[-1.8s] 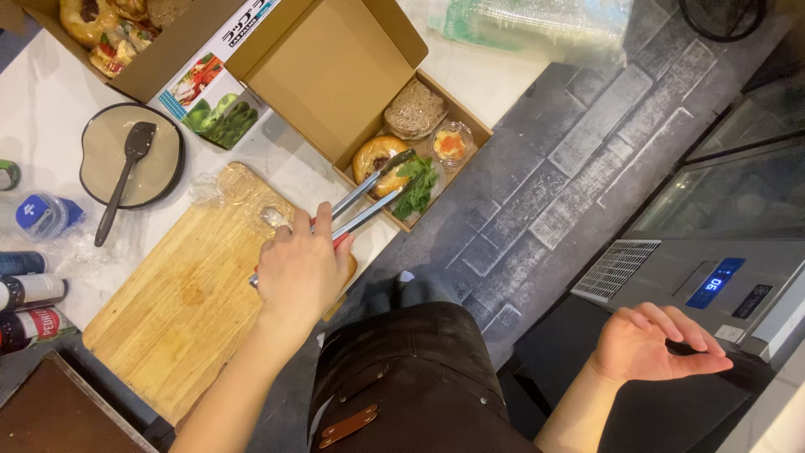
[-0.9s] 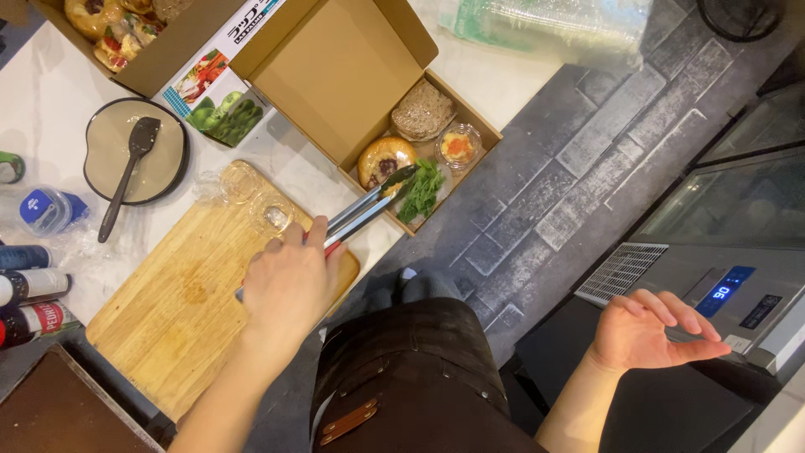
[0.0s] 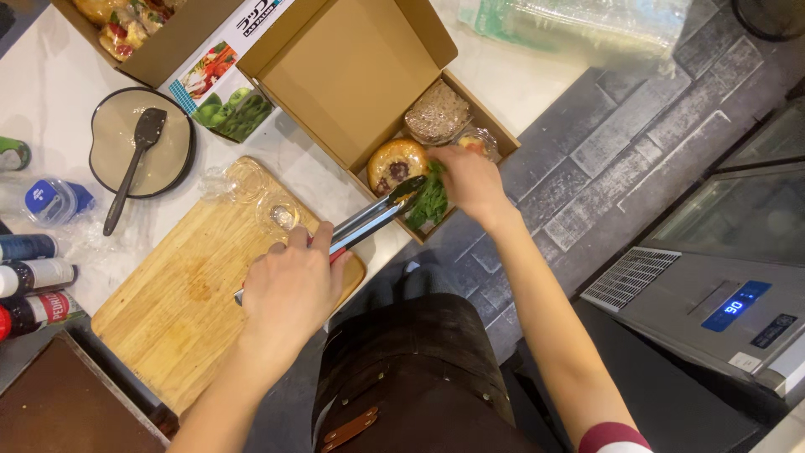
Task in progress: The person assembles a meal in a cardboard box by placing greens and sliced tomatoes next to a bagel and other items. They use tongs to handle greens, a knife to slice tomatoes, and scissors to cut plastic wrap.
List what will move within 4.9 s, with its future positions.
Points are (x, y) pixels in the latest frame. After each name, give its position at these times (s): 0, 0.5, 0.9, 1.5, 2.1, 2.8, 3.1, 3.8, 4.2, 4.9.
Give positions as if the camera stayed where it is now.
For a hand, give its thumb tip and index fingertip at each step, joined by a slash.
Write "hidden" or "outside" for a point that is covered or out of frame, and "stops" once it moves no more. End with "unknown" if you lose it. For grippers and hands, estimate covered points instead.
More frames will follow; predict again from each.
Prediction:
metal tongs with red grips: (340, 239) (327, 251) (302, 265) (188, 379) outside outside outside outside outside (94, 388)
bunch of leafy greens: (430, 199) (431, 196) (454, 189) stops
long forked sprig of greens: hidden hidden hidden hidden outside outside outside outside (11, 344) (271, 316)
left hand: (344, 257)/(321, 233) (329, 270)/(311, 235) (300, 286)/(282, 250) (193, 452)/(199, 443) outside outside outside outside outside (61, 410)/(62, 372)
right hand: (443, 172)/(428, 152) (455, 191)/(444, 185) (471, 177)/(451, 173) (467, 189)/(468, 172) (244, 377)/(222, 369) (189, 416)/(175, 398) (178, 418)/(163, 401) outside (11, 364)/(23, 352) (304, 324)/(307, 310)

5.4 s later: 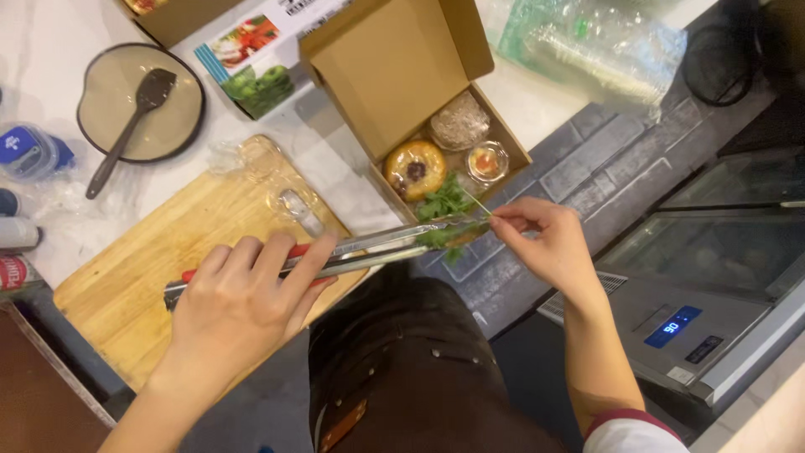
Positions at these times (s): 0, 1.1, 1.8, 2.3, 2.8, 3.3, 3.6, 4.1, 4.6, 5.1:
metal tongs with red grips: (340, 255) (361, 267) (369, 265) (376, 263) (384, 256) (383, 246) (377, 264) (388, 252) (383, 250) (407, 252)
long forked sprig of greens: (458, 232) (464, 218) (464, 209) (464, 207) (489, 186) (532, 191) (509, 193) (484, 206) (481, 197) (478, 193)
left hand: (322, 283)/(325, 235) (355, 290)/(349, 246) (366, 289)/(354, 246) (373, 291)/(356, 254) (379, 279)/(360, 253) (372, 273)/(352, 245) (384, 291)/(362, 241) (385, 276)/(376, 232) (383, 273)/(371, 234) (405, 281)/(386, 252)
right hand: (495, 224)/(496, 216) (494, 210)/(492, 201) (494, 203)/(495, 193) (488, 200)/(492, 194) (515, 192)/(516, 186) (567, 196)/(567, 190) (546, 194)/(541, 188) (513, 198)/(505, 195) (505, 190)/(498, 186) (489, 194)/(493, 193)

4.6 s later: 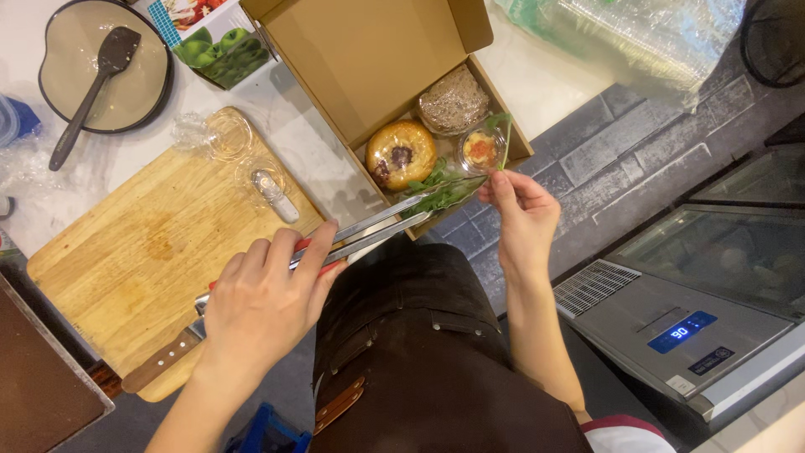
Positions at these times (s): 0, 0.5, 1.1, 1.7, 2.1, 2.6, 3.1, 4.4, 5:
metal tongs with red grips: (342, 243) (378, 242) (348, 252) (358, 241) (363, 245) (357, 248) (340, 241) (343, 226) (337, 228)
long forked sprig of greens: (470, 184) (469, 178) (502, 170) (484, 187) (488, 175) (498, 165) (471, 197) (485, 174) (501, 166)
left hand: (341, 268)/(329, 225) (373, 273)/(354, 241) (348, 280)/(334, 228) (348, 264)/(343, 220) (359, 270)/(346, 234) (357, 276)/(335, 235) (311, 254)/(332, 215) (320, 259)/(309, 222) (314, 264)/(301, 224)
right hand: (500, 177)/(493, 171) (482, 180)/(486, 179) (538, 169)/(528, 167) (511, 177)/(502, 176) (504, 178)/(497, 173) (497, 194)/(498, 186) (502, 209)/(500, 196) (515, 209)/(504, 206) (530, 204)/(520, 209)

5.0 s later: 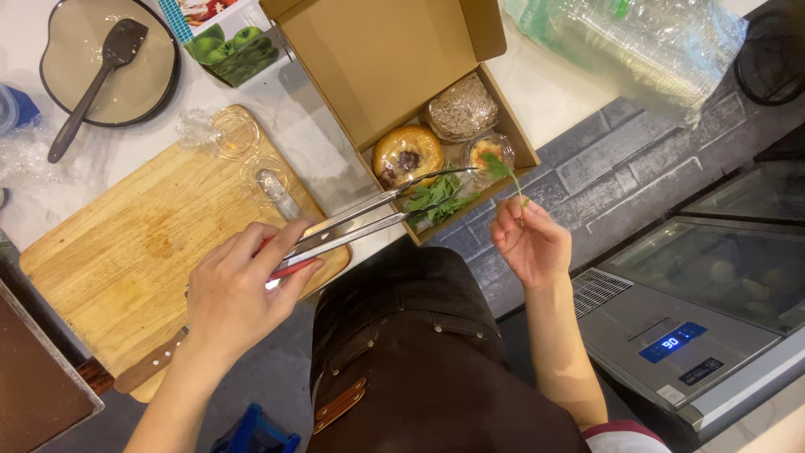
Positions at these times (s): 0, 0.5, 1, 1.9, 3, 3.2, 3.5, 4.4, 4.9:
metal tongs with red grips: (340, 229) (329, 212) (319, 222) outside outside outside outside (141, 365) (299, 296)
long forked sprig of greens: (502, 171) (585, 189) hidden hidden hidden hidden hidden hidden hidden
small sprig of greens: hidden hidden hidden outside outside outside outside (379, 257) (442, 234)
left hand: (316, 265)/(304, 225) (302, 255)/(283, 213) (277, 284)/(255, 237) outside outside outside outside (129, 391)/(110, 346) (288, 321)/(282, 274)
right hand: (530, 209)/(520, 214) (591, 253)/(583, 246) outside (262, 394)/(233, 384) (107, 423)/(84, 409) (100, 426)/(79, 412) (76, 418)/(55, 406) (389, 296)/(388, 294) (490, 244)/(485, 238)

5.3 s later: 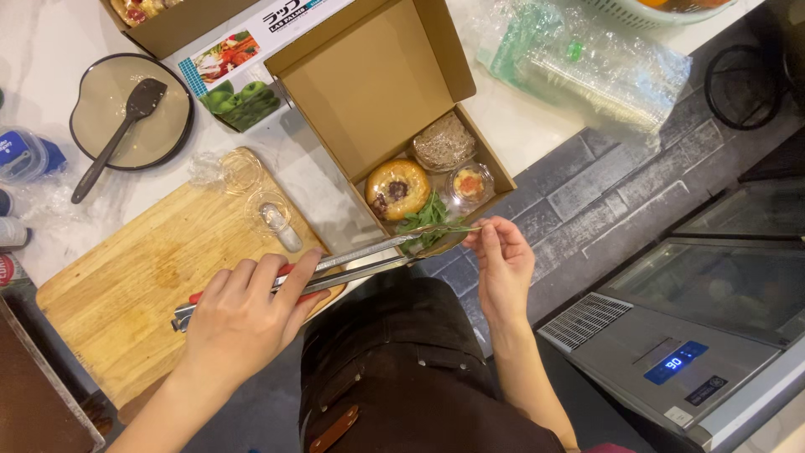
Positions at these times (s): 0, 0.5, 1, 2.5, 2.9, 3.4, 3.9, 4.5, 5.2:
metal tongs with red grips: (330, 273) (330, 272) (329, 273) (414, 234) (405, 241) (337, 209) (381, 151) (355, 169) (346, 221)
left hand: (318, 297)/(313, 252) (322, 296)/(315, 251) (328, 297)/(316, 258) (390, 275)/(379, 258) (387, 284)/(371, 266) (302, 230)/(328, 190) (374, 153)/(387, 138) (357, 190)/(351, 149) (341, 243)/(337, 205)
right hand: (489, 227)/(483, 222) (488, 224)/(482, 220) (482, 223)/(481, 217) (475, 230)/(492, 219) (471, 225)/(486, 218) (509, 238)/(526, 232) (519, 249)/(536, 245) (513, 248)/(530, 241) (502, 242)/(519, 234)

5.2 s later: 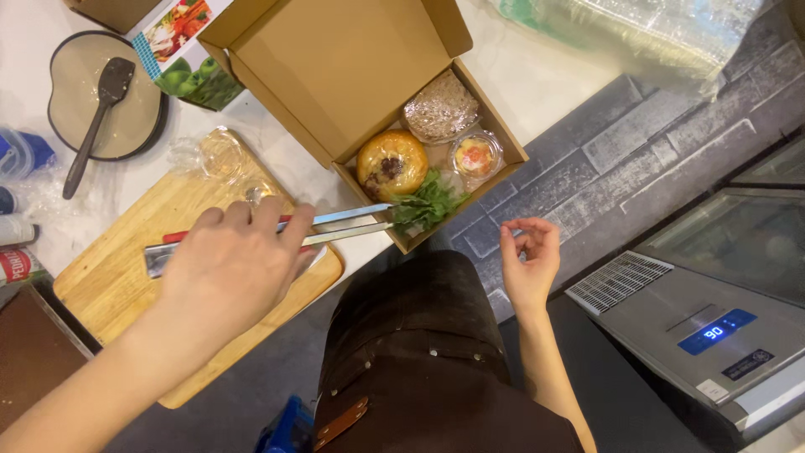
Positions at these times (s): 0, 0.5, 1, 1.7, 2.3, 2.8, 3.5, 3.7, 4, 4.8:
metal tongs with red grips: (308, 230) (314, 224) (299, 222) (295, 227) (320, 238) (303, 248) (329, 250) (234, 295) (169, 391) (148, 358)
bunch of leafy greens: (426, 205) (435, 203) (430, 200) (439, 204) (437, 208) (443, 218) stops
left hand: (302, 256)/(297, 212) (311, 242)/(287, 235) (315, 244)/(280, 214) (296, 254)/(276, 236) (328, 259)/(304, 219) (309, 269)/(289, 232) (296, 303)/(283, 270) (244, 345)/(279, 303) (172, 427)/(204, 359) (179, 373)/(136, 368)
right hand: (504, 230)/(523, 222) (493, 229)/(508, 220) (468, 219)/(470, 206) (488, 224)/(484, 210) (496, 222)/(478, 208) (478, 218)/(474, 214) (483, 236)/(476, 228) (369, 326)/(351, 308) (314, 379)/(309, 378) (283, 388)/(280, 361)

